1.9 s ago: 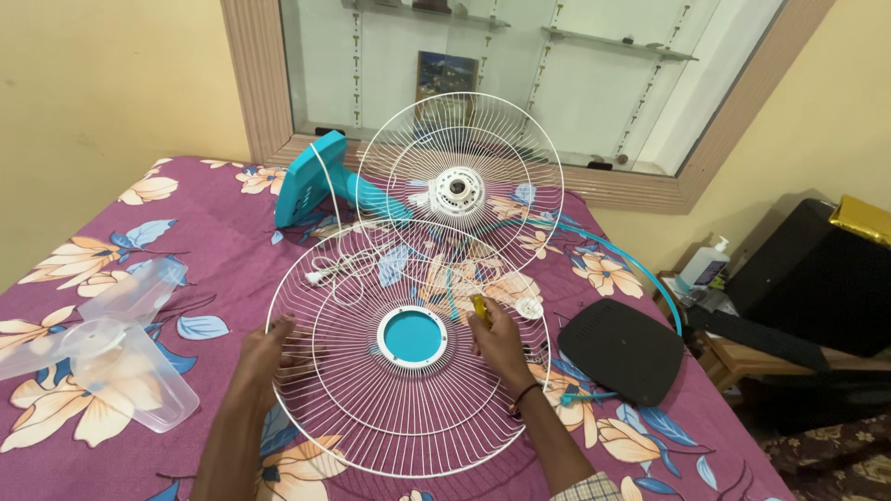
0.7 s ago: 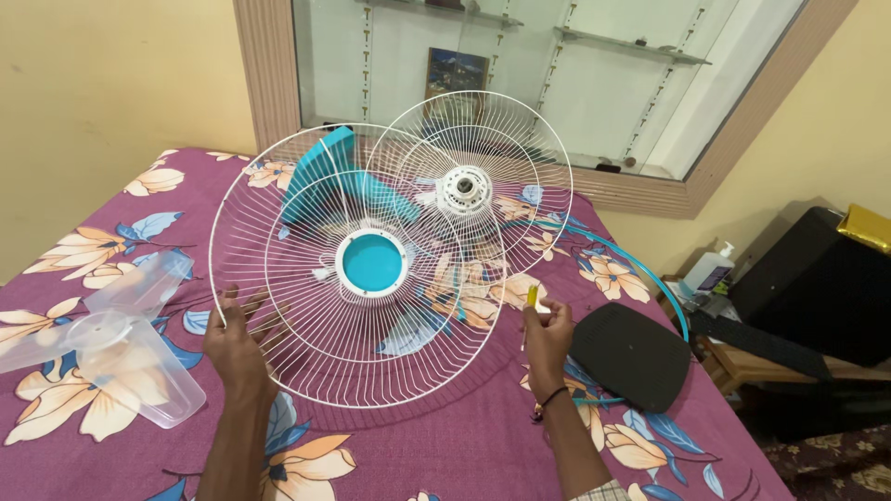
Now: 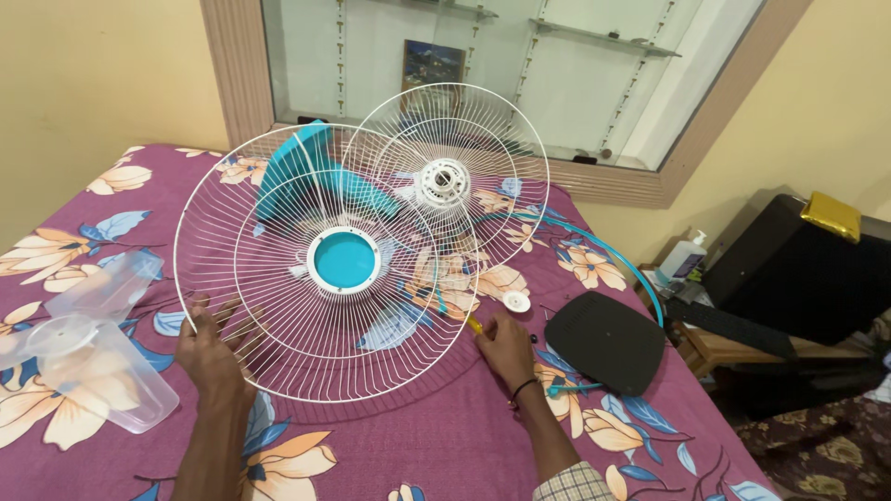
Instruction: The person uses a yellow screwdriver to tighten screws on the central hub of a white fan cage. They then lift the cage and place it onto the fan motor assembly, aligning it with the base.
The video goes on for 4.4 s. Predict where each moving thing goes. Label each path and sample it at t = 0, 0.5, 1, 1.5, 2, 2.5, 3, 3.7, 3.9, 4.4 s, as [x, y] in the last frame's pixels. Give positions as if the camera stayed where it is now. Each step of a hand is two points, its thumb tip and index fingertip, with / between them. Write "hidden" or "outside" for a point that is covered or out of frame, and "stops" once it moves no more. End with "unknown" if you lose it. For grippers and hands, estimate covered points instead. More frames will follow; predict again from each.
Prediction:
white fan cage with blue center cap: [344, 259] [355, 263] [355, 272] [355, 276] [365, 268] [362, 268] [360, 281] [332, 281] [285, 275] [157, 302]
left hand: [196, 306]/[206, 293] [205, 311]/[222, 298] [213, 311]/[222, 305] [202, 313]/[206, 307] [183, 317]/[212, 311] [232, 321]/[219, 309] [231, 331]/[205, 325] [129, 365]/[104, 357] [94, 392]/[77, 384] outside
right hand: [478, 336]/[487, 333] [480, 300]/[475, 315] [467, 312]/[461, 301] [475, 311]/[469, 316] [483, 307]/[476, 308] [474, 313]/[466, 312] [474, 316]/[466, 312] [451, 316]/[441, 315] [414, 305]/[404, 309] [295, 317]/[288, 330]

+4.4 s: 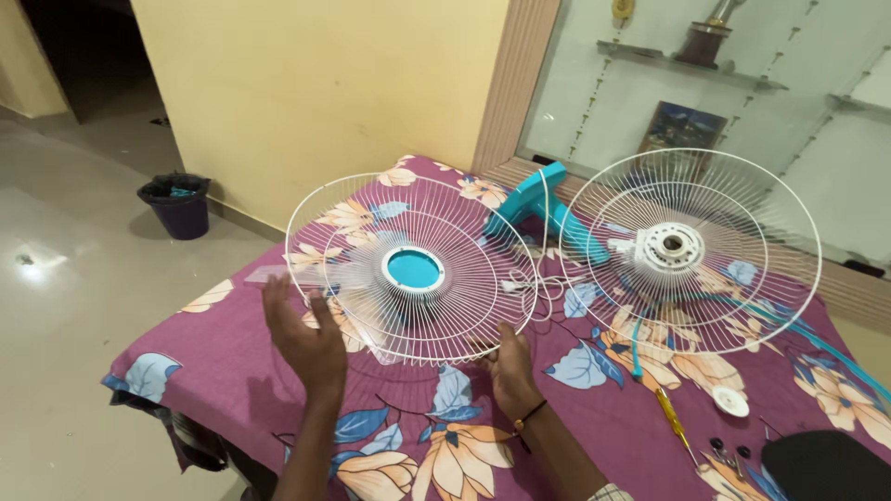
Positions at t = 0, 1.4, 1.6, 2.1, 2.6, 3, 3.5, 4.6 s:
white fan cage with blue center cap: [414, 269] [392, 245] stops
teal fan body with white rear cage: [638, 250] [638, 250] [638, 250] [638, 250] [638, 250] [666, 238] [669, 252] [670, 269]
left hand: [317, 290]/[286, 274] [492, 299]/[490, 290] [531, 306]/[527, 292] [539, 306]/[531, 271] [549, 318]/[549, 283] [547, 314]/[543, 279] [542, 319]/[544, 292] [558, 298]/[517, 263]
right hand: [499, 318]/[488, 327] [524, 324]/[518, 327] [573, 329]/[561, 327] [681, 374]/[683, 369] [678, 346]/[675, 356] [668, 354]/[664, 354] [683, 378]/[681, 371] [708, 406]/[705, 394]

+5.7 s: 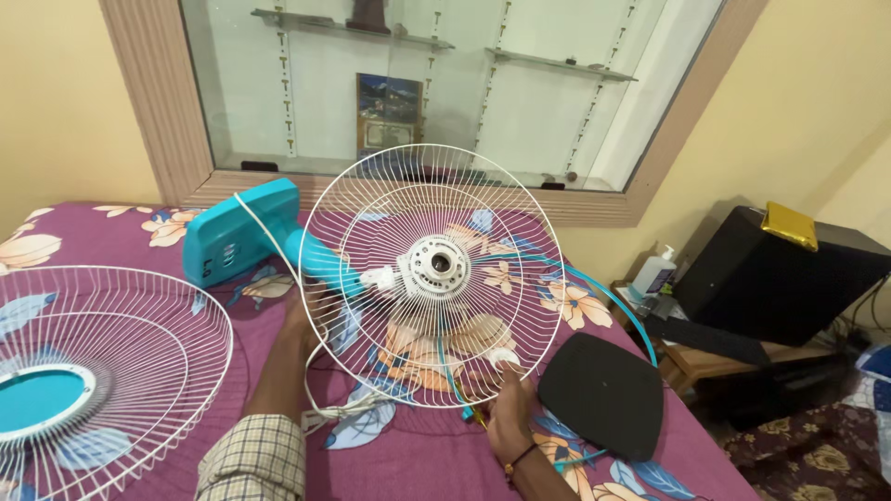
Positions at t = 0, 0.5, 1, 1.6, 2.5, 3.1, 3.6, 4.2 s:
teal fan body with white rear cage: [405, 274] [395, 274] [400, 324] [398, 422] [419, 373] [417, 366] [406, 352] [403, 340]
left hand: [326, 280]/[332, 279] [356, 279]/[363, 279] [358, 292]/[364, 293] [327, 325]/[332, 329] [324, 310]/[298, 318] [324, 309]/[300, 312] [332, 301]/[305, 303] [339, 300]/[342, 307]
right hand: [503, 367]/[498, 362] [509, 371]/[501, 366] [522, 374]/[515, 368] [536, 396]/[527, 391] [544, 395]/[531, 389] [540, 402]/[524, 393] [532, 397]/[520, 391] [529, 399]/[518, 391]

